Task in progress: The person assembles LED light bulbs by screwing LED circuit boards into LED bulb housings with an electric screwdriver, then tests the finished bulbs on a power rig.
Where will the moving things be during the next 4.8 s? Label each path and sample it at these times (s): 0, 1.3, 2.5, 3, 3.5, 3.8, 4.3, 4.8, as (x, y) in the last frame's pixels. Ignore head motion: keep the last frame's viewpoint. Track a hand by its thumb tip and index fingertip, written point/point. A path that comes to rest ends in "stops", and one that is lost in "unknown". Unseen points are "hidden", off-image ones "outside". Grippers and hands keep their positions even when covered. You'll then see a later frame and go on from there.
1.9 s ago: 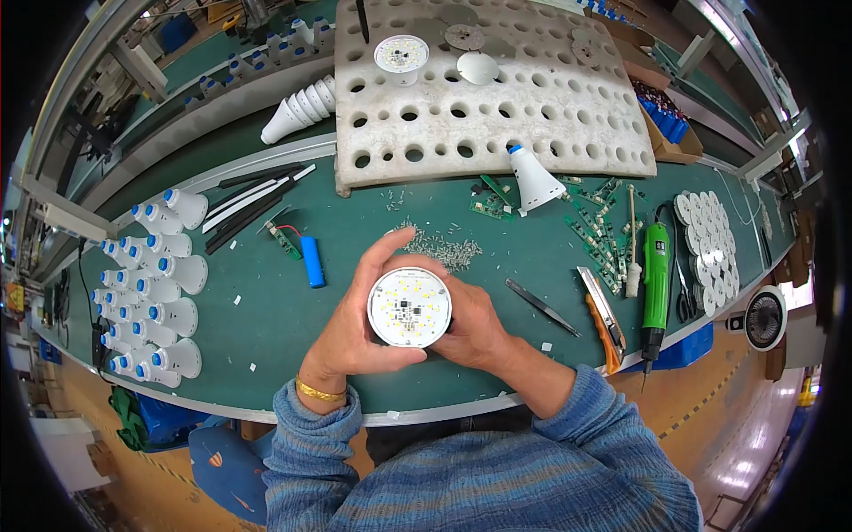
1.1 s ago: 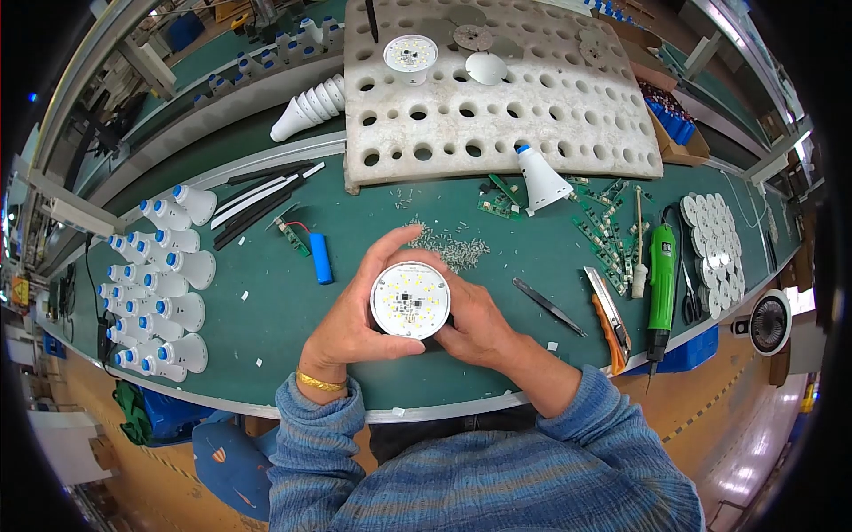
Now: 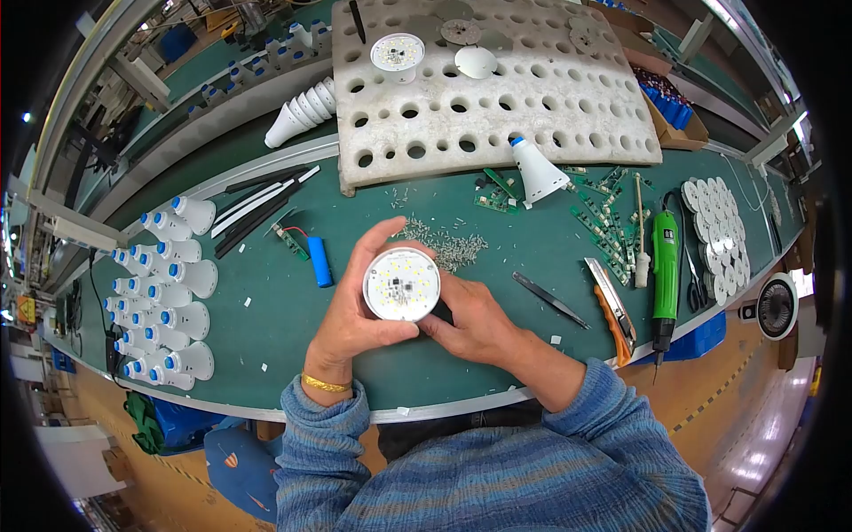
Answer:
left hand: (423, 335)/(398, 216) (377, 271)/(387, 215) (379, 269)/(385, 214) (378, 269)/(386, 214) (387, 272)/(385, 214) (384, 277)/(382, 213) (383, 296)/(384, 212) (395, 303)/(394, 219)
right hand: (418, 321)/(416, 277) (419, 306)/(409, 270) (422, 306)/(411, 266) (421, 305)/(414, 265) (426, 304)/(410, 269) (421, 307)/(406, 270) (412, 316)/(404, 270) (409, 308)/(401, 290)

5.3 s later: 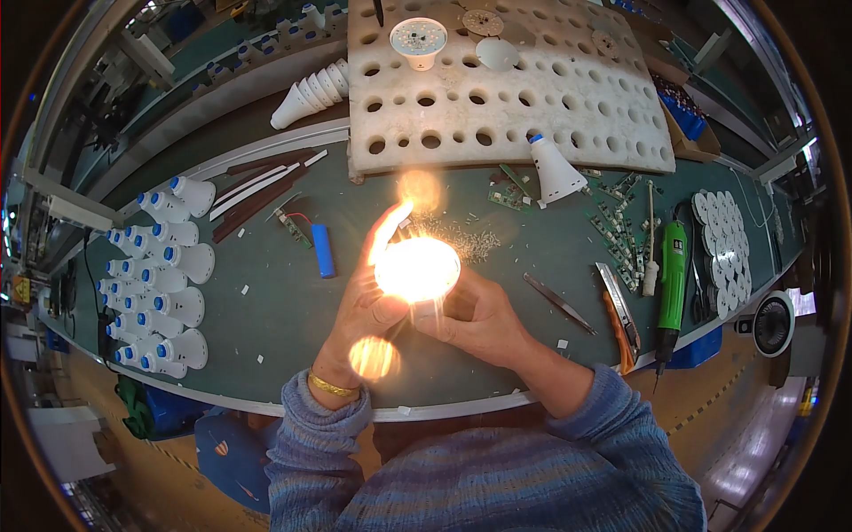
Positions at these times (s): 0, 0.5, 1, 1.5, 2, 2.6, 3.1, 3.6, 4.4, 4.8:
left hand: (410, 301)/(407, 209) (404, 290)/(399, 204) (386, 284)/(394, 206) (396, 283)/(400, 207) (381, 267)/(389, 206) (379, 272)/(387, 208) (388, 274)/(389, 206) (381, 275)/(386, 203) (384, 274)/(386, 204) (392, 292)/(387, 205)
right hand: (419, 315)/(416, 288) (420, 318)/(416, 287) (420, 312)/(414, 291) (423, 311)/(410, 284) (426, 300)/(409, 263) (426, 300)/(411, 262) (427, 306)/(420, 252) (429, 304)/(418, 254) (427, 307)/(411, 256) (430, 317)/(421, 303)

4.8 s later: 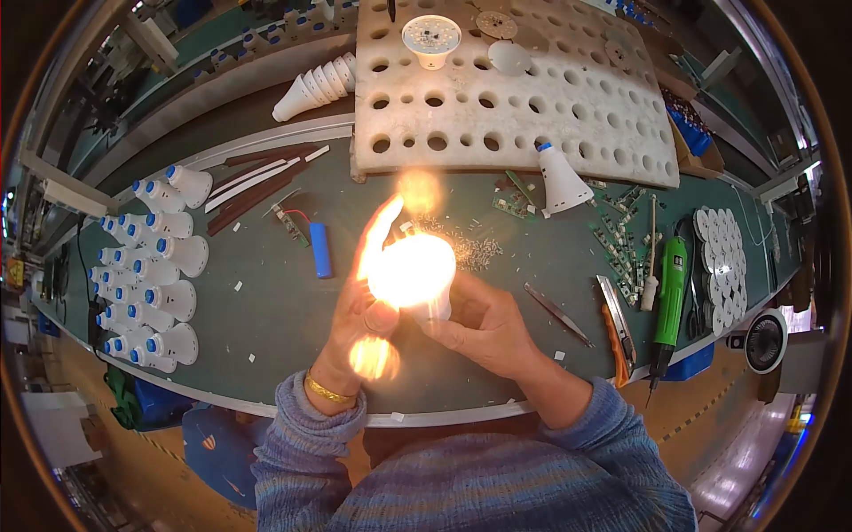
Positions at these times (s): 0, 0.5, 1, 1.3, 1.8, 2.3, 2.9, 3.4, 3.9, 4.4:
white LED bulb with exposed circuit board: (415, 275) (421, 282) (422, 284) (424, 285) (427, 288) (430, 287) (419, 280) (431, 282) (442, 269) (457, 276)
left hand: (397, 303)/(391, 207) (419, 319)/(402, 211) (417, 321)/(401, 210) (415, 324)/(405, 210) (420, 327)/(411, 211) (426, 319)/(412, 217) (389, 272)/(399, 212) (395, 259)/(412, 213) (428, 273)/(421, 222) (441, 278)/(427, 222)
right hand: (430, 326)/(421, 310) (426, 327)/(418, 285) (422, 325)/(420, 296) (426, 329)/(424, 297) (427, 336)/(424, 290) (424, 329)/(415, 297) (439, 301)/(438, 271) (451, 270)/(440, 243) (459, 255)/(433, 237) (486, 219)/(424, 237)

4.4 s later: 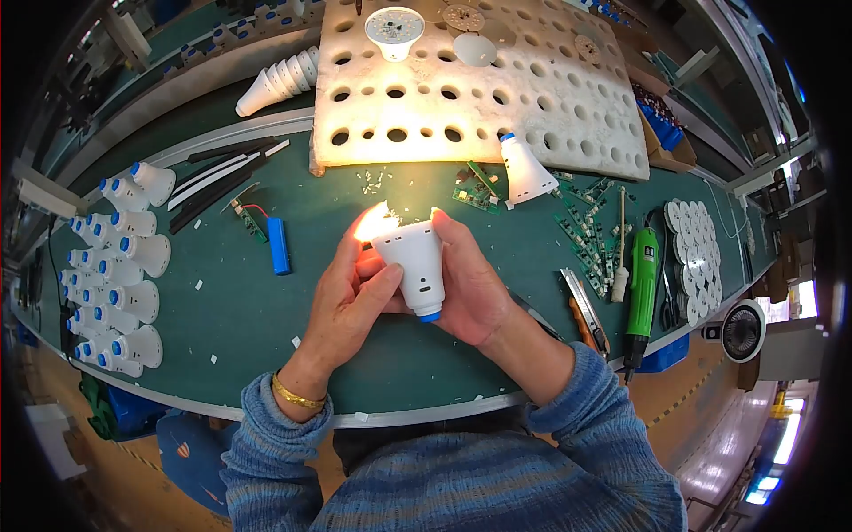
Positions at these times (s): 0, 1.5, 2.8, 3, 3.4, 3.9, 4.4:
left hand: (396, 269)/(383, 213) (409, 288)/(389, 216) (398, 311)/(381, 225) (398, 311)/(381, 227) (397, 307)/(387, 221) stops
right hand: (443, 207)/(380, 228) (448, 214)/(393, 233) (426, 244)/(395, 238) (431, 250)/(393, 244) (424, 249)/(396, 236) (430, 261)/(400, 229) (435, 251)/(404, 222)

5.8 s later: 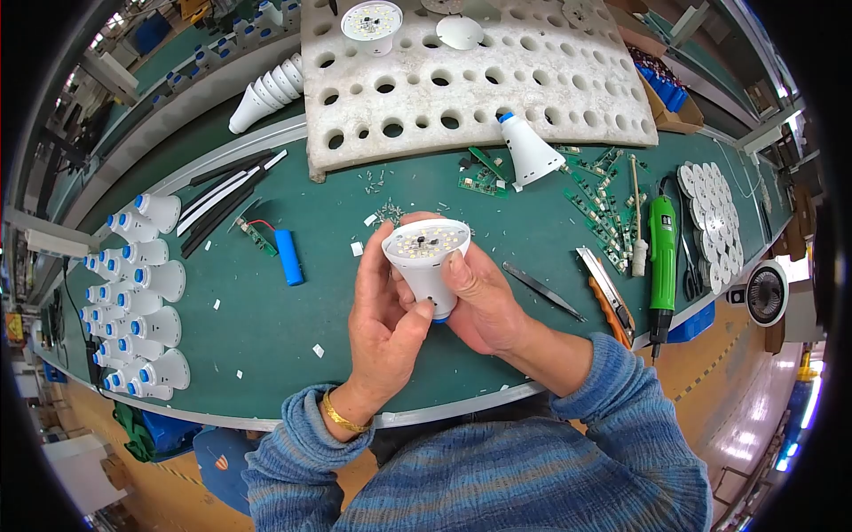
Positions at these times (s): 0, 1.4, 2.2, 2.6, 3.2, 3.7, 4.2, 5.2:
left hand: (429, 304)/(384, 224) (443, 313)/(372, 205) (431, 312)/(388, 216) (428, 311)/(394, 222) (425, 315)/(390, 222) stops
right hand: (459, 253)/(405, 225) (452, 281)/(396, 228) (445, 271)/(400, 227) (439, 278)/(408, 230) (445, 275)/(406, 229) (458, 280)/(396, 233) (459, 283)/(396, 223) (443, 276)/(404, 236)

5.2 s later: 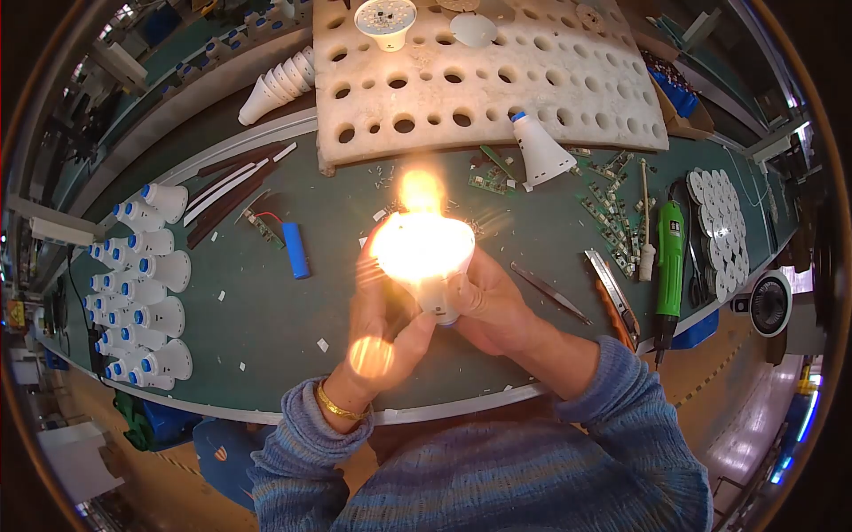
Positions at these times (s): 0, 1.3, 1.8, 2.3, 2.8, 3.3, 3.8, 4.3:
left hand: (430, 316)/(394, 216) (431, 316)/(395, 223) (426, 312)/(391, 230) (431, 315)/(387, 221) (429, 316)/(390, 224) (428, 310)/(399, 233) (447, 326)/(389, 214) (448, 313)/(378, 210)
right hand: (453, 275)/(414, 233) (449, 282)/(411, 237) (443, 295)/(418, 234) (446, 292)/(414, 236) (451, 290)/(415, 234) (444, 298)/(418, 237) (455, 299)/(414, 228) (443, 300)/(409, 226)

